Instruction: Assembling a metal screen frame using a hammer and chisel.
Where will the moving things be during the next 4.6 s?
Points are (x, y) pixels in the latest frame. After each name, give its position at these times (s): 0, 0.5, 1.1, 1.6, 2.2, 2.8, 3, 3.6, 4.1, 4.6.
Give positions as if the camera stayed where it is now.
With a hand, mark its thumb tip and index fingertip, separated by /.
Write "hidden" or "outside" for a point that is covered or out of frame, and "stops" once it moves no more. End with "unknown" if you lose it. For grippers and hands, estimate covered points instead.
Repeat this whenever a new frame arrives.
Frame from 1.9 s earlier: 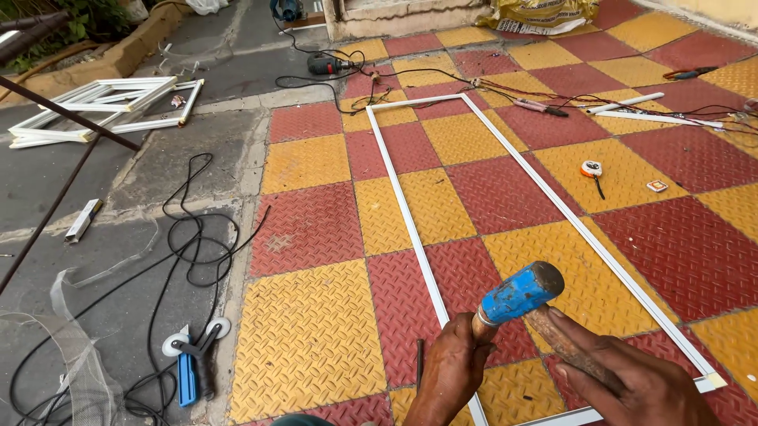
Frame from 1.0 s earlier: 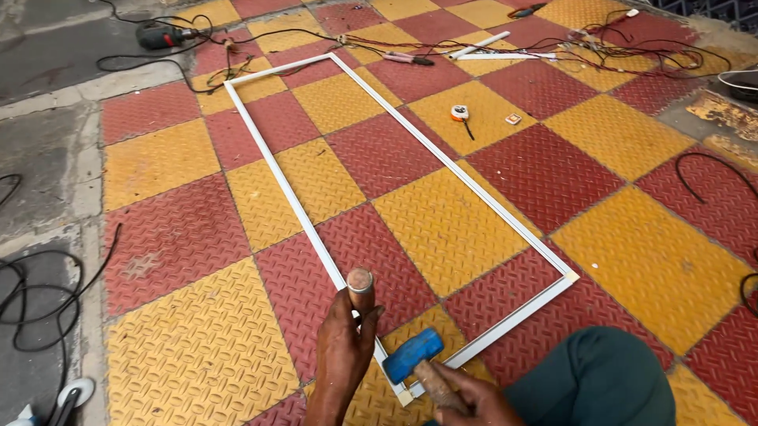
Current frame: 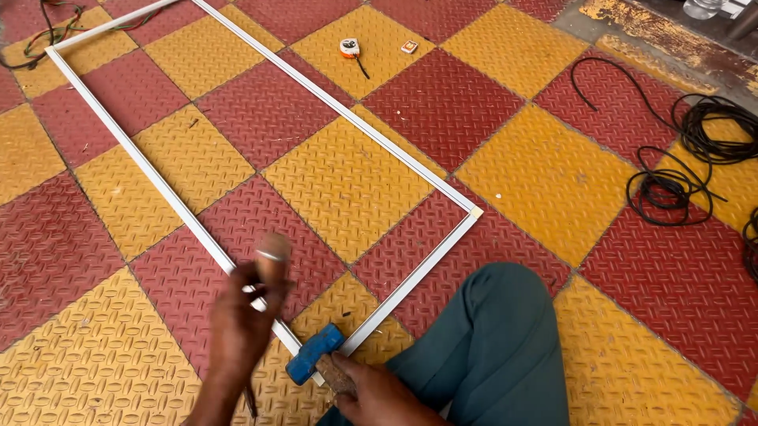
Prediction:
blue-headed hammer with wooden handle: (333, 373) (342, 376) (358, 370) (350, 356) (552, 251) (508, 222) stops
wood-handled chisel: (268, 284) (231, 298) (149, 375) (138, 393) stops
long white rectangular screen frame: (156, 180) (156, 180) (156, 180) (156, 180) (156, 180) (156, 180) (179, 202) (203, 239) (194, 249) (193, 258)
left hand: (289, 290)/(266, 272) (247, 308)/(217, 281) (153, 382)/(140, 373) (281, 381)/(282, 336) (300, 370)/(300, 324) (301, 378)/(291, 316) (298, 373)/(292, 325) (319, 373)/(303, 322) (319, 383)/(311, 329) (319, 384)/(314, 331)
right hand: (340, 403)/(337, 353) (343, 397)/(340, 351) (381, 328)/(380, 300) (388, 311)/(389, 276) (553, 248)/(570, 224) (470, 233)/(456, 190) (465, 232)/(451, 201) (461, 228)/(456, 192) (448, 231)/(456, 194) (448, 233)/(461, 197)

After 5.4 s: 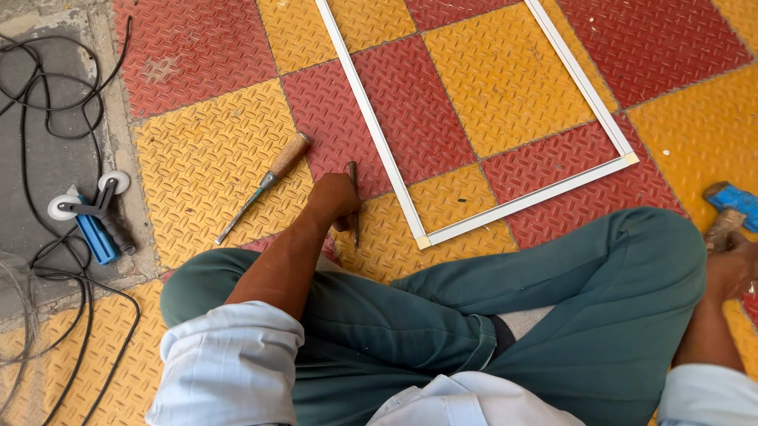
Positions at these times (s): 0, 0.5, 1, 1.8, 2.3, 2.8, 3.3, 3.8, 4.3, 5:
blue-headed hammer with wooden handle: (725, 227) (720, 235) (711, 249) (504, 211) (498, 216) (472, 227) (482, 222) (457, 233) (476, 239) (482, 286)
thin dark metal punch: (354, 201) (404, 203) (421, 211) (429, 206) (432, 207) (437, 217) (436, 212) (426, 216) (424, 216) (373, 182)
left hand: (360, 206)/(347, 203) (415, 215)/(409, 201) (425, 222)/(423, 203) (429, 222)/(424, 216) (434, 224)/(423, 215) (431, 229)/(430, 217) (433, 229)/(424, 220) (430, 229)/(433, 217) (428, 231)/(430, 216) (374, 197)/(363, 186)

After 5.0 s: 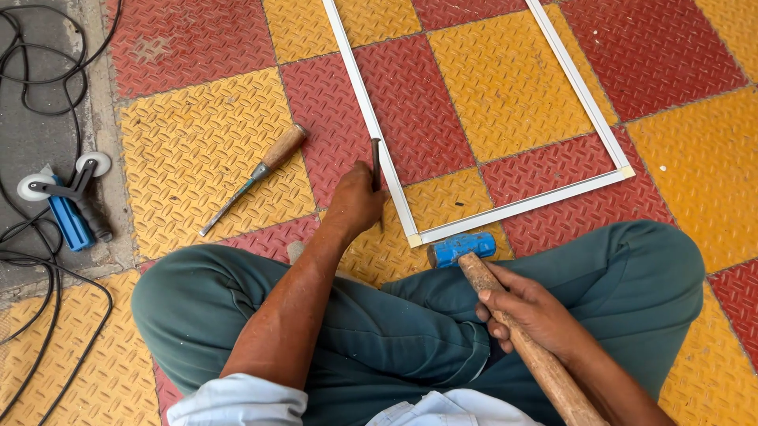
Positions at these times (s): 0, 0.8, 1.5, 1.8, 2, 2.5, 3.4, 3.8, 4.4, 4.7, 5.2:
blue-headed hammer with wooden handle: (495, 298) (498, 283) (498, 216) (494, 233) (540, 261) (756, 225) (688, 187) (688, 192) (684, 210) stops
thin dark metal punch: (377, 178) (415, 199) (417, 205) (410, 215) (405, 186) (517, 168) (601, 182) (599, 183) (604, 170) (675, 105) (661, 127)
long white rectangular screen frame: (354, 75) (354, 75) (354, 75) (354, 75) (354, 75) (354, 75) (487, 21) (506, 6) outside stops
left hand: (377, 193)/(365, 181) (422, 215)/(410, 199) (422, 221)/(414, 203) (421, 226)/(417, 205) (422, 201)/(411, 192) (502, 180)/(504, 168) (595, 188)/(599, 172) (592, 190)/(595, 175) (602, 178)/(610, 157) (679, 113)/(683, 100) (673, 141)/(662, 130)
right hand: (483, 295)/(472, 263) (483, 294)/(487, 243) (489, 248)/(487, 171) (483, 260)/(480, 186) (526, 285)/(539, 219) (735, 204)/(753, 179) (679, 197)/(685, 165) (675, 205)/(683, 173) (671, 208)/(681, 188) stops

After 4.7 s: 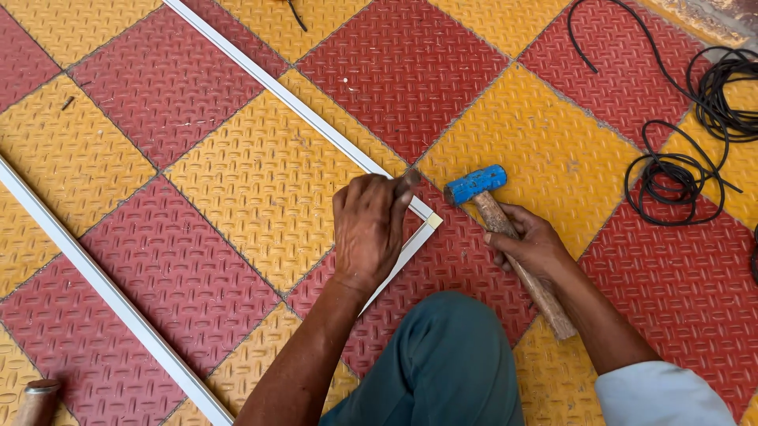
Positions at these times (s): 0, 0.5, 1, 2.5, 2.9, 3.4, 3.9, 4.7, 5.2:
blue-headed hammer with wooden handle: (505, 234) (503, 231) (501, 231) (526, 216) (574, 224) (566, 225) (524, 206) (531, 211) (494, 199)
thin dark metal punch: (400, 187) (422, 187) (419, 200) (434, 212) (423, 173) (428, 178) (434, 197) (424, 180) (342, 234)
left hand: (409, 194)/(404, 178) (438, 198)/(425, 188) (430, 218)/(421, 176) (426, 225)/(434, 212) (431, 194)/(423, 184) (436, 199)/(427, 182) (439, 207)/(429, 196) (436, 201)/(426, 191) (360, 233)/(352, 245)
right hand: (489, 239)/(493, 207) (488, 238)/(494, 209) (487, 237)/(493, 208) (529, 246)/(527, 184) (560, 253)/(581, 191) (550, 252)/(573, 189) (527, 242)/(519, 185) (520, 238)/(534, 170) (477, 200)/(489, 160)

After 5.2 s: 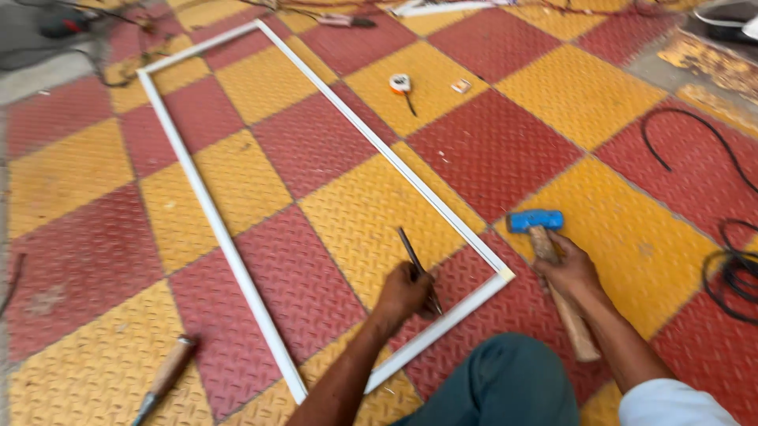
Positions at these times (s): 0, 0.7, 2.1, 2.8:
blue-headed hammer with wooden handle: (552, 266) (532, 279) stops
thin dark metal punch: (418, 269) (460, 224) (466, 248) (466, 248)
long white rectangular screen frame: (211, 213) (211, 213) (118, 183) outside
left hand: (433, 271)/(424, 280) (430, 294)/(413, 278) (120, 245)/(105, 251) unknown
right hand: (535, 263)/(547, 231) (465, 232)/(463, 221) (400, 269)/(406, 265) (352, 187)/(318, 209)

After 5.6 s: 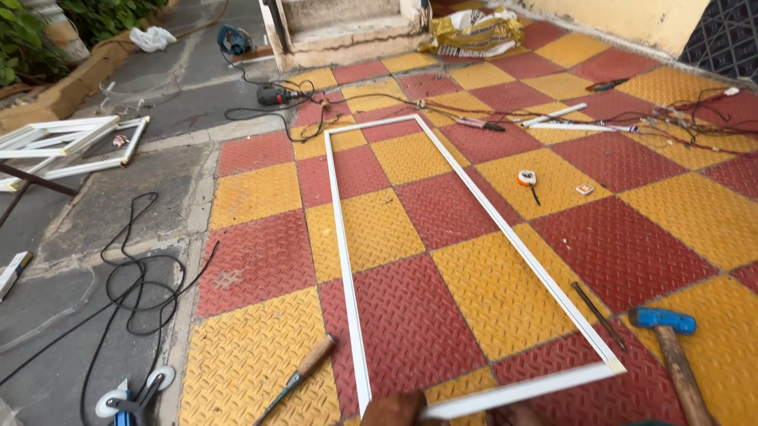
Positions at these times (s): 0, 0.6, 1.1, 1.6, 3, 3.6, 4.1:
thin dark metal punch: (597, 314) (597, 314) (597, 314) (597, 314) (597, 314) (592, 307) (439, 319)
long white rectangular screen frame: (343, 254) (344, 241) (359, 241) (351, 256) (346, 268) (363, 259) (345, 269)
left hand: (439, 419)/(417, 402) (393, 369)/(378, 352) (402, 402)/(358, 375) (392, 396)/(358, 372) (388, 413)/(384, 371) (392, 374)/(387, 358) (433, 340)/(432, 332)

